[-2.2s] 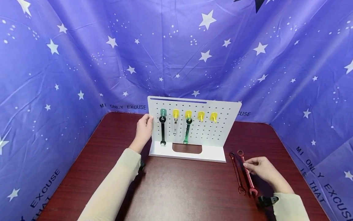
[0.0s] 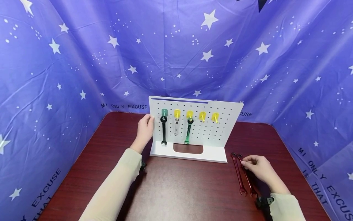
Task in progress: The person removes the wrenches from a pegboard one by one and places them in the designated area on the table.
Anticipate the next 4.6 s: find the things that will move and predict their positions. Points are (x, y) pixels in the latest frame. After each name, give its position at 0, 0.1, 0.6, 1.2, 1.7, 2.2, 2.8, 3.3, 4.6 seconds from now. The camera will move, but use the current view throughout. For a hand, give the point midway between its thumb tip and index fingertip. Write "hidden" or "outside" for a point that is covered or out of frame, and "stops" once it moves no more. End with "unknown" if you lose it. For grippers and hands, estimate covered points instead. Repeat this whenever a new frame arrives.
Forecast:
right hand: (246, 163) (245, 161) (239, 154) (230, 150) (223, 146) (218, 144) (214, 143) (209, 141) (201, 136)

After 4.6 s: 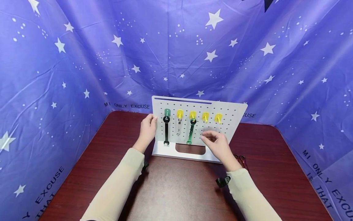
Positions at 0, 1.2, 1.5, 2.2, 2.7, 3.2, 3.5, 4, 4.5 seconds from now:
green ratchet wrench: (191, 132) (191, 132) (191, 132) (191, 132) (190, 133) (192, 136) (192, 138) (193, 140) (193, 141)
right hand: (204, 136) (199, 132) (197, 131) (195, 129) (194, 131) (196, 132) stops

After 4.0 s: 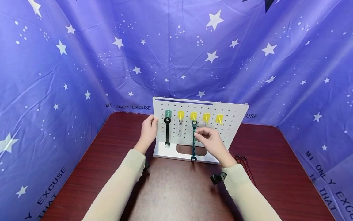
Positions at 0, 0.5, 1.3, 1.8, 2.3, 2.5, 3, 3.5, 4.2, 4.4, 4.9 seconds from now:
green ratchet wrench: (194, 141) (194, 142) (194, 142) (194, 141) (195, 140) (195, 142) (198, 143) (200, 145) (202, 147) (203, 147) (206, 149)
right hand: (198, 135) (197, 135) (198, 134) (197, 134) (198, 134) (199, 135) (201, 137) (203, 139) (206, 140) (207, 141) (209, 142)

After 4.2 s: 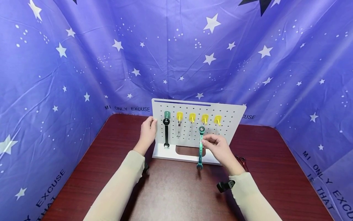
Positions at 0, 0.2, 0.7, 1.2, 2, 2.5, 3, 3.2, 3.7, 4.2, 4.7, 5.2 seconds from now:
green ratchet wrench: (201, 147) (202, 148) (204, 150) (207, 151) (213, 152) (217, 154) (219, 156) (220, 158) (223, 159) (224, 162) (228, 164) (232, 166)
right hand: (204, 141) (206, 142) (208, 143) (211, 144) (216, 146) (220, 147) (222, 149) (223, 150) (225, 152) (227, 155) (231, 156) (235, 158)

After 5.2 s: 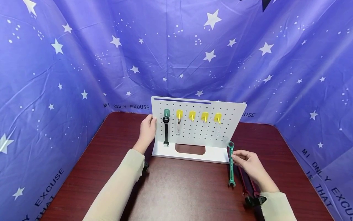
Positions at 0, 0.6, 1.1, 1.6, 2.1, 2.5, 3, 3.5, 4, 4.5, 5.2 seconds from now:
green ratchet wrench: (232, 165) (235, 166) (239, 168) (243, 169) (247, 171) (251, 172) (255, 175) (259, 177) stops
right hand: (235, 156) (239, 157) (242, 159) (246, 160) (250, 162) (253, 163) (256, 166) (260, 169) stops

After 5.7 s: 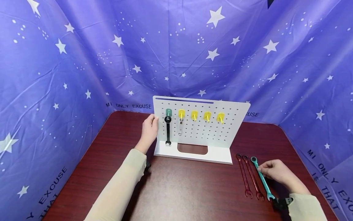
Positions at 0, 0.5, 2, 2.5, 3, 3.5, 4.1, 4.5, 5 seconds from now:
right hand: (263, 171) (265, 169) (243, 154) (236, 152) (228, 150) (220, 148) (211, 143) (206, 142) (201, 139)

